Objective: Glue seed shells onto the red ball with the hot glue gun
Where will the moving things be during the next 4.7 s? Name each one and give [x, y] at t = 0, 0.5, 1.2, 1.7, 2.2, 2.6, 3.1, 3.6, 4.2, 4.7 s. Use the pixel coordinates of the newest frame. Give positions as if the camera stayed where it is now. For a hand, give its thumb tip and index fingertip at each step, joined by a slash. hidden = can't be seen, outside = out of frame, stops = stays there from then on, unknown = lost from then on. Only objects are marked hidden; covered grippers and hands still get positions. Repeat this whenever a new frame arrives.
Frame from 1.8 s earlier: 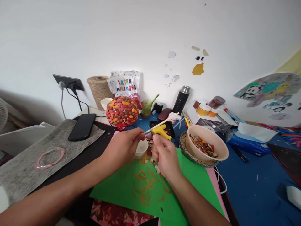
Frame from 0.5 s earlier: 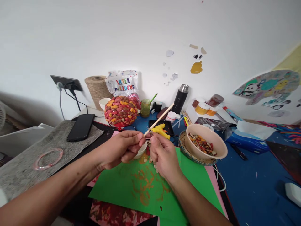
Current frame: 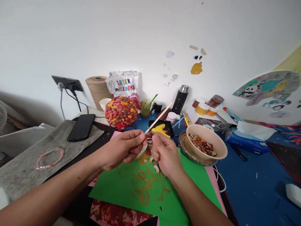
pink thread snips: [150, 135] [151, 135] [150, 136] [150, 135] [150, 135] [151, 134] [150, 136] [150, 135] [150, 136] [157, 130]
wooden chopstick: [151, 126] [152, 125] [151, 124] [151, 126] [152, 125] [152, 125] [150, 129] [152, 126] [150, 129] [139, 112]
left hand: [150, 134]/[140, 146] [147, 132]/[144, 144] [148, 132]/[142, 143] [150, 134]/[143, 144] [146, 133]/[142, 143] [139, 133]/[138, 137] [144, 137]/[136, 148] [149, 132]/[139, 145] [147, 133]/[139, 147] [137, 117]/[134, 130]
right hand: [153, 135]/[147, 139] [155, 134]/[147, 139] [154, 135]/[148, 141] [153, 135]/[147, 141] [154, 134]/[147, 140] [153, 133]/[145, 139] [152, 138]/[142, 140] [154, 135]/[146, 140] [153, 137]/[144, 140] [166, 125]/[160, 128]

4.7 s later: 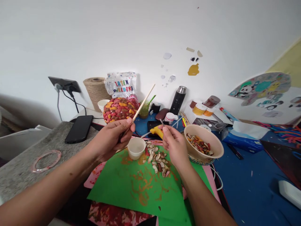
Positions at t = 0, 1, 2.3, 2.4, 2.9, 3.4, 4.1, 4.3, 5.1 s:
pink thread snips: [156, 131] [155, 137] [135, 176] stops
wooden chopstick: [137, 113] [145, 116] [150, 127] [151, 130] [152, 138] [148, 138] [144, 140] [143, 139] [144, 138]
left hand: [135, 118]/[133, 131] [138, 123]/[136, 133] [140, 131]/[137, 139] [140, 132]/[138, 139] [143, 141]/[143, 144] [139, 138]/[137, 141] [137, 139]/[132, 142] [138, 138]/[132, 141] [140, 138]/[136, 139]
right hand: [164, 126]/[158, 129] [150, 138]/[149, 134] [142, 145]/[142, 154] [152, 135]/[148, 141] [155, 134]/[152, 138] [156, 132]/[153, 133] [149, 141]/[145, 142] [149, 140]/[145, 142] [152, 138]/[149, 143]

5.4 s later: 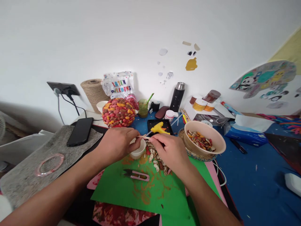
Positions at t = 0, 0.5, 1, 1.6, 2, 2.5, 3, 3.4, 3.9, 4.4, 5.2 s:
wooden chopstick: [143, 137] [142, 135] [142, 130] [148, 121] [153, 121] [155, 122] [157, 122] [154, 117] [150, 120] [146, 131] [149, 129]
left hand: [139, 137]/[137, 139] [138, 136]/[134, 139] [138, 131]/[135, 135] [146, 121]/[142, 125] [151, 122]/[146, 125] [155, 122]/[148, 125] [155, 123]/[150, 125] [153, 117]/[154, 117] [148, 121]/[147, 124] [140, 129]/[140, 133] [149, 127]/[147, 133]
right hand: [152, 137]/[150, 142] [143, 137]/[145, 140] [145, 132]/[147, 135] [151, 122]/[153, 125] [155, 122]/[156, 125] [156, 122]/[158, 125] [157, 123]/[159, 127] [159, 118]/[156, 121] [152, 121]/[148, 124] [147, 136]/[145, 136] [152, 132]/[146, 140]

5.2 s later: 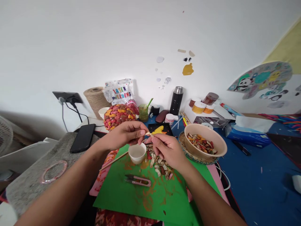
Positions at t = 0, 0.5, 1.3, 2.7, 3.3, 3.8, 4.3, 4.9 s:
wooden chopstick: [148, 134] [146, 122] hidden hidden hidden [125, 145] [137, 151] [144, 147]
long wooden chopstick: [114, 161] [114, 161] [114, 161] [123, 137] [126, 130] [138, 121] [146, 124] [146, 128]
short wooden stick piece: hidden [158, 129] [155, 133] [152, 143] [156, 137] [151, 137] hidden hidden
left hand: [148, 132]/[146, 138] [148, 124]/[149, 125] [121, 145]/[120, 146] [124, 141]/[120, 143] [134, 130]/[129, 133] [143, 124]/[140, 129] [151, 127]/[147, 134] [147, 126]/[144, 129]
right hand: [151, 136]/[145, 144] [157, 130]/[153, 138] [156, 131]/[153, 139] [154, 134]/[152, 142] [155, 139]/[155, 141] [153, 135]/[151, 138] [143, 142]/[146, 148] [143, 143]/[144, 151]

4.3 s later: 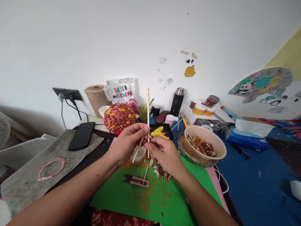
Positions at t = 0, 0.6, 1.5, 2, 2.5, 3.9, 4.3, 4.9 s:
wooden chopstick: [137, 151] [144, 147] [145, 144] [146, 143] [146, 144] [137, 128] [138, 139] [139, 157]
long wooden chopstick: [149, 124] [148, 128] [147, 128] [148, 127] [149, 128] [144, 118] [154, 142] [156, 139]
left hand: [152, 128]/[148, 134] [148, 126]/[145, 129] [151, 133]/[154, 136] [151, 134]/[154, 134] [153, 135]/[155, 133] [145, 134]/[143, 140] [153, 152]/[148, 159] [152, 146]/[149, 156]
right hand: [143, 142]/[146, 149] [143, 143]/[144, 151] [142, 143]/[144, 154] [143, 143]/[141, 151] [144, 143]/[141, 150] [153, 136]/[148, 142] [149, 139]/[148, 142] [153, 134]/[153, 138]

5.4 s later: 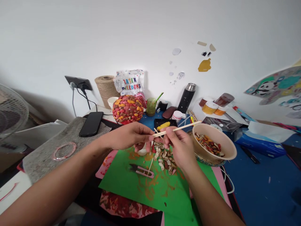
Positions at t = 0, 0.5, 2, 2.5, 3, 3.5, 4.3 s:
wooden chopstick: hidden hidden [155, 133] [144, 138] [145, 140] [155, 134] [147, 114]
long wooden chopstick: [166, 132] [168, 132] [166, 132] [166, 133] [166, 132] [167, 133] [158, 109]
short wooden stick piece: [157, 132] [158, 132] [156, 130] [156, 131] [156, 131] [157, 131] [160, 137]
left hand: [160, 140]/[157, 148] [159, 139]/[158, 148] [158, 139]/[151, 146] [156, 133]/[155, 146] [158, 140]/[152, 148] [158, 138]/[151, 146] [146, 118]/[146, 125]
right hand: [167, 127]/[161, 132] [166, 126]/[159, 132] [159, 129]/[158, 133] [160, 130]/[159, 134] [160, 129]/[160, 134] [160, 130]/[159, 134] [131, 186]/[138, 179]

